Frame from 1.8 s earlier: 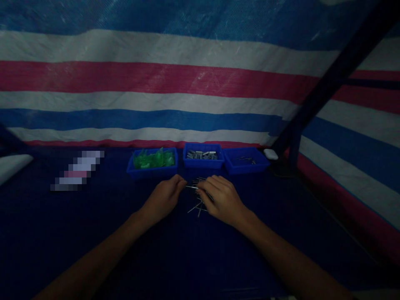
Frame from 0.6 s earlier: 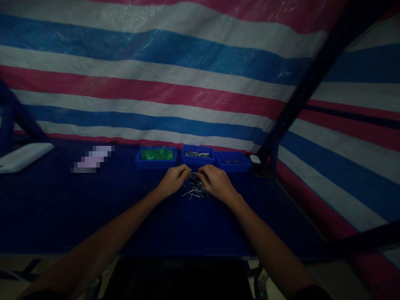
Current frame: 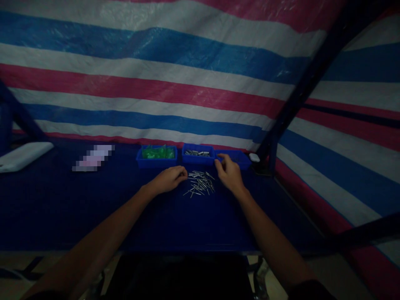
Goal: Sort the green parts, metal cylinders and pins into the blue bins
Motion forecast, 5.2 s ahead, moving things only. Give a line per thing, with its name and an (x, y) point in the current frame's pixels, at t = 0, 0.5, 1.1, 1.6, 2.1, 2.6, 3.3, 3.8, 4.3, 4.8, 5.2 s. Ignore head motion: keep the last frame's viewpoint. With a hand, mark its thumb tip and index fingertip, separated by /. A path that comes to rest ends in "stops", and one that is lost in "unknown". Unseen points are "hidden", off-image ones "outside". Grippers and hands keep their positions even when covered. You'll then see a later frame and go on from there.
thin metal pin: (205, 162) (213, 155) hidden hidden hidden hidden hidden hidden hidden hidden hidden
left hand: (186, 177)/(186, 179) (192, 182)/(194, 180) (189, 170)/(190, 174) (187, 175)/(188, 176) (187, 170)/(187, 173) (192, 170)/(192, 176) (199, 176)/(197, 175) (195, 172)/(196, 174) (195, 177)/(196, 179) (194, 170)/(199, 169) (190, 177)/(190, 176)
right hand: (217, 161)/(217, 157) (218, 159)/(220, 157) (198, 173)/(197, 173) (221, 161)/(220, 159) (202, 171)/(201, 169) (201, 168)/(200, 165) (203, 166)/(202, 168) (202, 165)/(200, 168) (200, 167)/(197, 170) (203, 169)/(199, 167) (225, 157)/(226, 154)

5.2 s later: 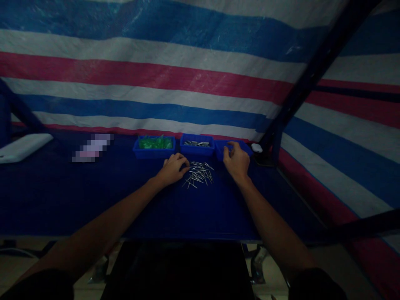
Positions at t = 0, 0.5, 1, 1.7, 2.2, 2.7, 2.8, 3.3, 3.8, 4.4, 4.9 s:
left hand: (188, 168)/(188, 166) (190, 160)/(190, 166) (189, 166)/(188, 165) (188, 156)/(189, 160) (191, 162)/(190, 164) (189, 156)/(188, 165) (189, 156)/(188, 166) (187, 164)/(185, 165) (190, 161)/(188, 169) (196, 164)/(196, 164) (195, 155)/(198, 159)
right hand: (225, 147)/(225, 144) (195, 165)/(193, 164) (230, 147)/(233, 148) (203, 157)/(206, 167) (208, 156)/(209, 154) (195, 165)/(194, 164) (195, 164)/(194, 164) (223, 150)/(226, 145) (195, 165)/(195, 165) (210, 156)/(211, 153) (202, 160)/(202, 162)

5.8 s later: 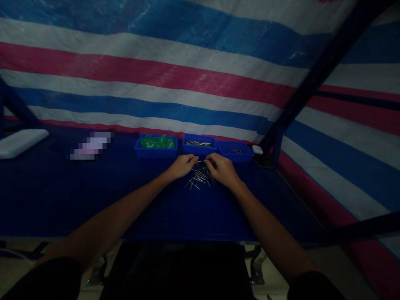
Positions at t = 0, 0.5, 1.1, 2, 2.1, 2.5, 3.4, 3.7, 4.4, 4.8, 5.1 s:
left hand: (198, 157)/(197, 165) (191, 171)/(192, 170) (197, 157)/(196, 165) (197, 161)/(197, 163) (196, 158)/(196, 162) (198, 159)/(198, 163) (197, 155)/(197, 164) (201, 171)/(204, 169) (197, 160)/(197, 165) (198, 169)/(196, 170) (198, 160)/(196, 165)
right hand: (206, 162)/(205, 162) (229, 150)/(230, 147) (203, 163)/(202, 162) (204, 162)/(203, 156) (205, 162)/(204, 159) (213, 154)/(212, 156) (207, 159)/(207, 160) (233, 146)/(239, 145) (204, 163)/(204, 163) (231, 147)/(237, 146) (203, 163)/(203, 159)

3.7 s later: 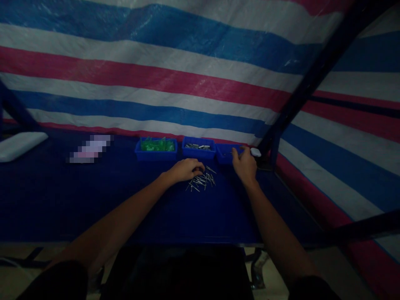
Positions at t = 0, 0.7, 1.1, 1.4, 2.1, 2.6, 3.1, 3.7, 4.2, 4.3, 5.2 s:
left hand: (201, 173)/(203, 172) (197, 163)/(197, 167) (197, 172)/(196, 173) (197, 163)/(195, 168) (188, 178)/(189, 179) (192, 165)/(190, 171) (186, 183)/(192, 185) (195, 163)/(193, 170) (188, 177)/(195, 177) (187, 177)/(191, 177) (186, 178)/(188, 179)
right hand: (232, 149)/(238, 148) (203, 166)/(203, 166) (230, 150)/(236, 149) (203, 166)/(203, 162) (225, 151)/(229, 153) (201, 169)/(199, 168) (231, 150)/(238, 146) (199, 170)/(198, 168) (231, 150)/(238, 147) (227, 152)/(233, 148) (193, 179)/(189, 173)

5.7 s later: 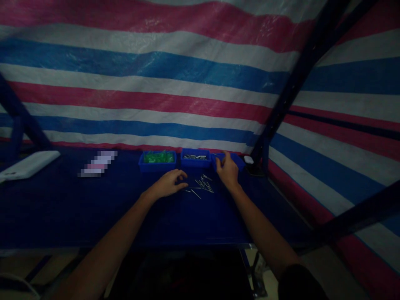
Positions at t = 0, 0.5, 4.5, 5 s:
right hand: (216, 162)/(219, 157) (189, 185)/(190, 180) (212, 169)/(215, 161) (199, 187)/(199, 186)

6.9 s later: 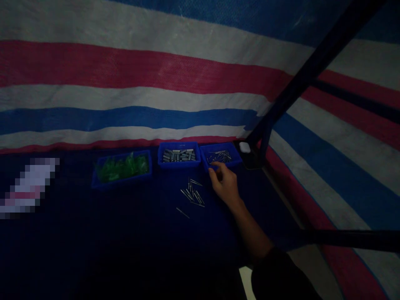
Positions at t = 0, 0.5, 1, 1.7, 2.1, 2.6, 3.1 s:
thin metal pin: (182, 212) (186, 200) (190, 186) (185, 184) (190, 178) hidden hidden
right hand: (211, 170)/(211, 165) (176, 213)/(179, 210) (192, 180)/(192, 183) (188, 187)/(185, 183) (201, 178)/(198, 179) (218, 161)/(224, 153) (183, 193)/(181, 193)

